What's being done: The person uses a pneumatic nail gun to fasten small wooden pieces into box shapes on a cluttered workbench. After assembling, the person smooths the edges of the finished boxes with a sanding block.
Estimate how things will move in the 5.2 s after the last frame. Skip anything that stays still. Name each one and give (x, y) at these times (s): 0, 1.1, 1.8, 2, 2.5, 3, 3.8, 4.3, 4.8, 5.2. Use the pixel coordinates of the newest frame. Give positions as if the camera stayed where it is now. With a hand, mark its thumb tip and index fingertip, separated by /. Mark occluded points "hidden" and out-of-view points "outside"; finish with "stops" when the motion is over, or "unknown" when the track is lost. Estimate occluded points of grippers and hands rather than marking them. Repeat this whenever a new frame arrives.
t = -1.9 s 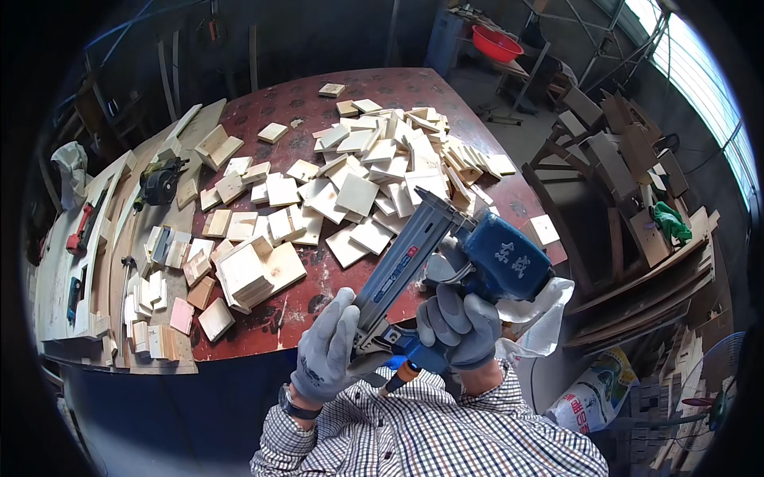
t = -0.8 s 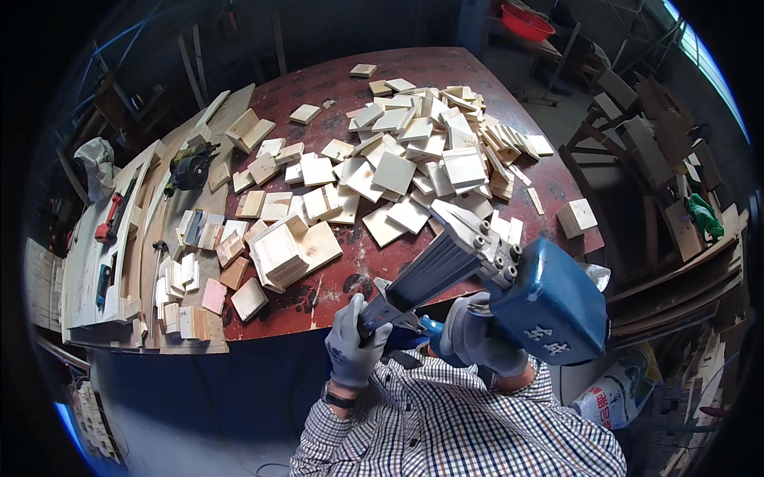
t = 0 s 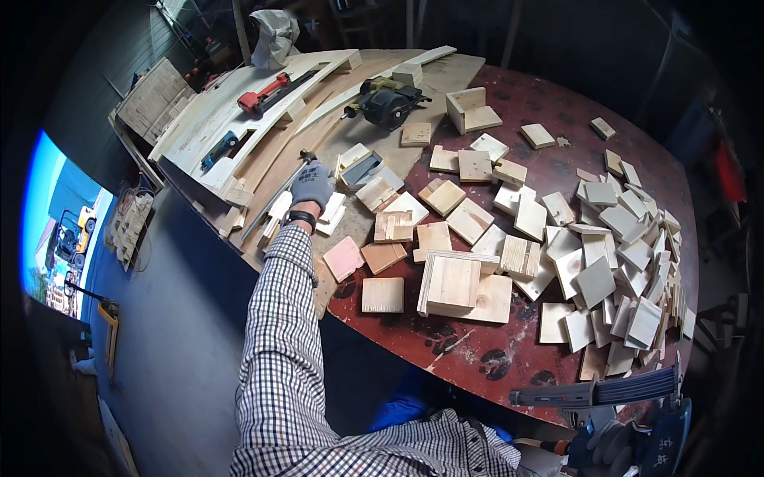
blue pneumatic nail gun: (627, 423) (619, 381) (623, 386) (615, 400) (612, 449) (610, 454) (608, 449) (606, 447) (604, 442) (604, 433)
gray strip of nails: hidden (353, 156) (317, 123) (399, 224) (550, 419) (582, 437) (584, 417) (586, 406) (589, 402) (598, 403)
left hand: (320, 173)/(315, 167) (337, 163)/(334, 159) (306, 150)/(306, 145) (383, 251)/(390, 246) (515, 440)/(518, 422) (544, 447)/(562, 444) (543, 428)/(559, 433) (545, 428)/(558, 422) (568, 421)/(564, 410) (506, 387)/(513, 364)
right hand: (629, 438)/(649, 391) (620, 378)/(632, 352) (594, 413)/(608, 383) (585, 430)/(601, 397) outside/(598, 454) outside/(599, 454) (582, 475)/(594, 445) (582, 472)/(597, 438) (583, 461)/(589, 438) (609, 448)/(590, 459)

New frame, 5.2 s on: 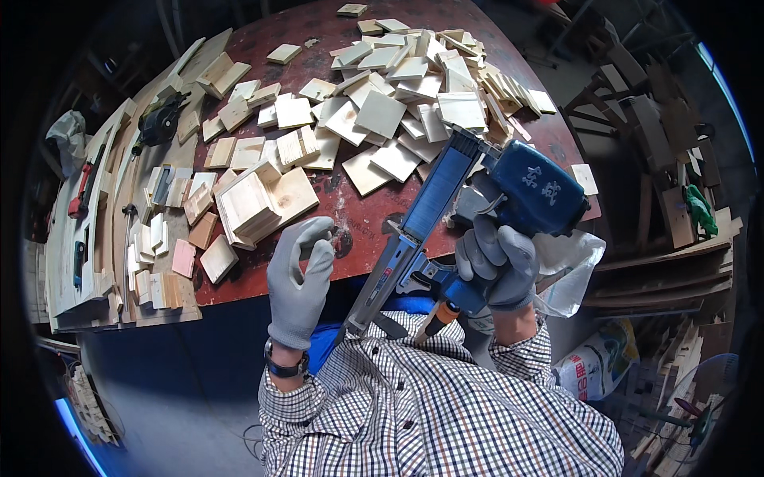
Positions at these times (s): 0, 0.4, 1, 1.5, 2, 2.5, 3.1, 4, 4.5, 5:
blue pneumatic nail gun: (483, 215) (487, 218) (470, 238) (451, 235) (452, 234) (447, 232) (446, 234) (461, 252) (468, 253) (469, 245)
gray strip of nails: (439, 191) (451, 184) (437, 215) hidden hidden hidden hidden hidden hidden hidden
left hand: (331, 244)/(327, 222) (319, 307)/(344, 286) (317, 348)/(320, 317) (319, 308)/(342, 257) (318, 291)/(366, 248) (352, 266)/(398, 247) (316, 267)/(384, 258) (346, 284)/(395, 269) (337, 290)/(402, 274) (311, 269)/(394, 233)
right hand: (510, 225)/(497, 251) (523, 236)/(486, 205) (504, 244)/(501, 274) (477, 253)/(485, 282) (481, 248)/(494, 269) (479, 234)/(487, 263) (470, 240)/(439, 235) (457, 305)/(394, 299) (456, 321)/(394, 301) (454, 312)/(403, 286)

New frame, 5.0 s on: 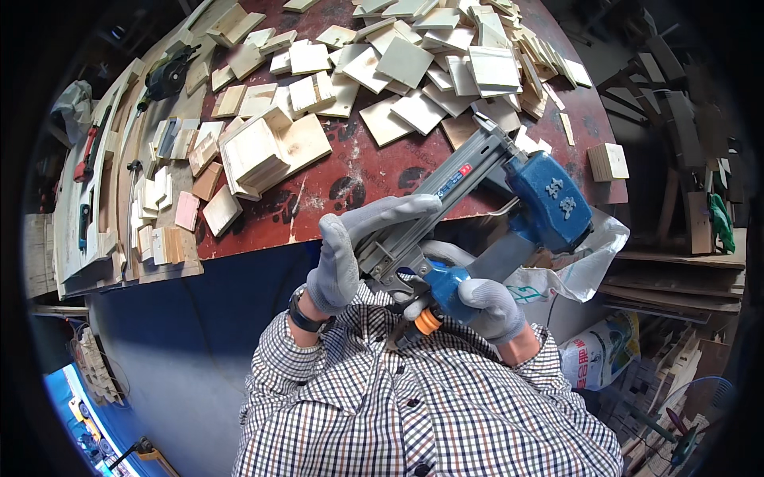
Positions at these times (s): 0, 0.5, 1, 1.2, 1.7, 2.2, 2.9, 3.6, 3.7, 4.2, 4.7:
blue pneumatic nail gun: (499, 215) (594, 195) (544, 197) (477, 195) (396, 141) (318, 108) (293, 112) (292, 120) (291, 121) (290, 124) (277, 123)
left hand: (312, 226)/(414, 190) (248, 254)/(246, 231) (262, 187)/(230, 151) (275, 179)/(247, 118) (277, 177)/(255, 125) (277, 178)/(248, 132) (277, 180)/(231, 133) (278, 175)/(232, 133) (278, 174)/(232, 132) (282, 172)/(235, 130) (278, 178)/(233, 132)
right hand: (474, 289)/(419, 250) (563, 233)/(581, 198) (552, 245)/(545, 204) (493, 235)/(481, 200) (408, 178)/(405, 171) (319, 131)/(323, 128) (290, 136)/(294, 122) (287, 153)/(293, 138) (287, 154)/(293, 141) (284, 151)/(298, 150) (279, 147)/(295, 152)

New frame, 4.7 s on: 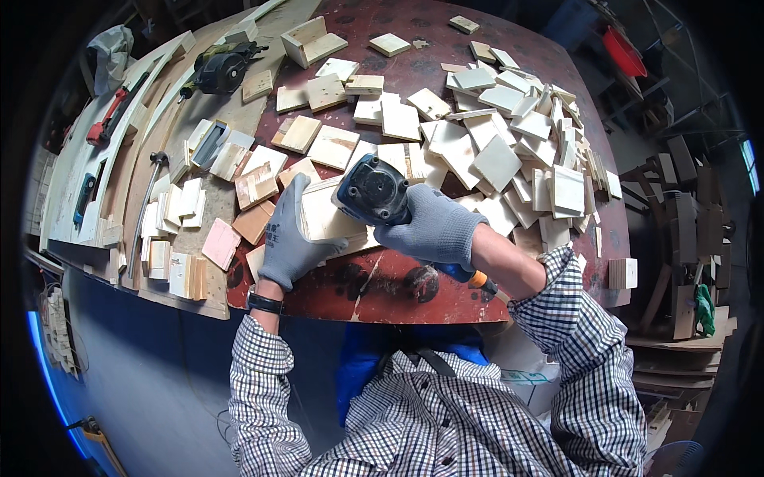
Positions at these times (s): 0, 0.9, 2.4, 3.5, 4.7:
blue pneumatic nail gun: (384, 203) (385, 225) (373, 218) (597, 257) (589, 254)
block of stacked wooden squares: (332, 212) (336, 212) (333, 219) (338, 199) (356, 246)
left hand: (343, 244)/(303, 177) (345, 233)/(306, 173) (305, 226)/(301, 168) (355, 214)/(340, 168) (376, 273)/(353, 220)
right hand: (387, 235)/(394, 239) (384, 250)/(381, 245) (371, 243)/(382, 241) (592, 274)/(604, 264) (558, 260)/(584, 241)

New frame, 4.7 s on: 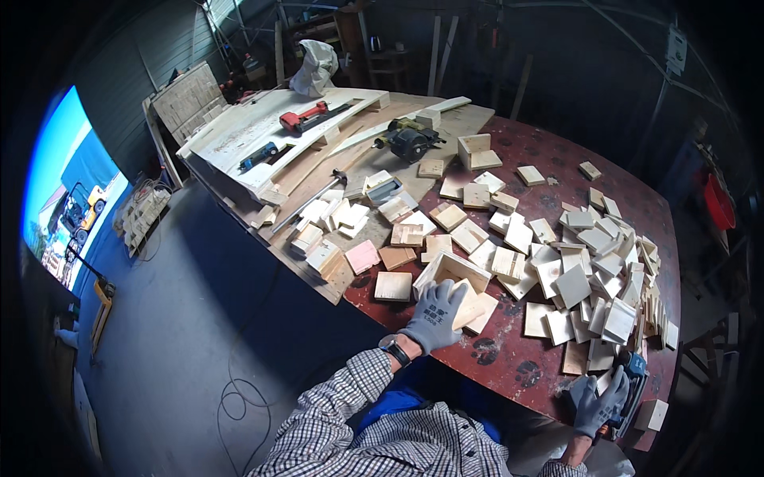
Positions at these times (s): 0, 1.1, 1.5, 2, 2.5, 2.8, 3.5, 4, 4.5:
block of stacked wooden squares: (456, 303) (498, 360) (458, 358) (422, 325) (440, 350) (471, 344) (471, 363) (447, 347) (449, 351)
dark sanding block: (574, 394) (574, 394) (574, 394) (576, 393) (590, 387) (533, 369) (521, 365) (517, 328) (538, 328)
left hand: (459, 330)/(463, 284) (456, 385)/(477, 321) (427, 348)/(456, 319) (387, 313)/(452, 301) (407, 354)/(434, 325) (467, 377)/(462, 326) (482, 399)/(461, 326) (411, 349)/(444, 329) (399, 333)/(453, 327)
right hand: (595, 378)/(623, 367) (495, 404)/(545, 340) (510, 400)/(563, 342) (565, 408)/(594, 386) (571, 404)/(607, 380) (511, 402)/(559, 356) (515, 380)/(534, 341) (506, 356)/(532, 310) (527, 348)/(548, 308)

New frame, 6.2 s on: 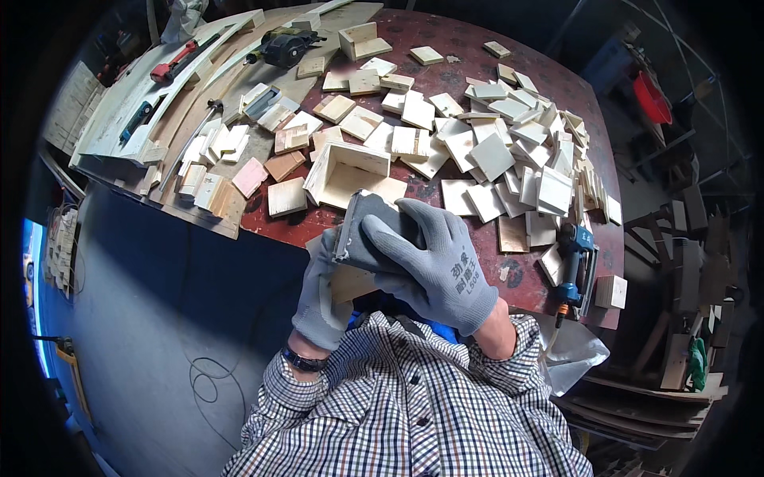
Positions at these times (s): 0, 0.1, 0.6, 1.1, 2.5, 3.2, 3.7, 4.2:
block of stacked wooden squares: (346, 265) (346, 261) (358, 286) (351, 265) (343, 274) (333, 281) (322, 291) (328, 265)
dark sanding block: (372, 234) (397, 252) (386, 250) (391, 272) (417, 242) (416, 285) (391, 255) (400, 219)
left hand: (354, 266)/(348, 232) (316, 239)/(348, 230) (364, 276)/(364, 246) (331, 247)/(358, 243) (298, 305)/(322, 241) (327, 331)/(285, 226) (245, 292)/(306, 221) (302, 286)/(277, 228)
right hand: (382, 282)/(375, 224) (405, 291)/(397, 246) (405, 287)/(386, 241) (407, 303)/(390, 266) (415, 292)/(438, 219) (434, 292)/(414, 250) (411, 294)/(404, 221) (413, 259)/(414, 193)

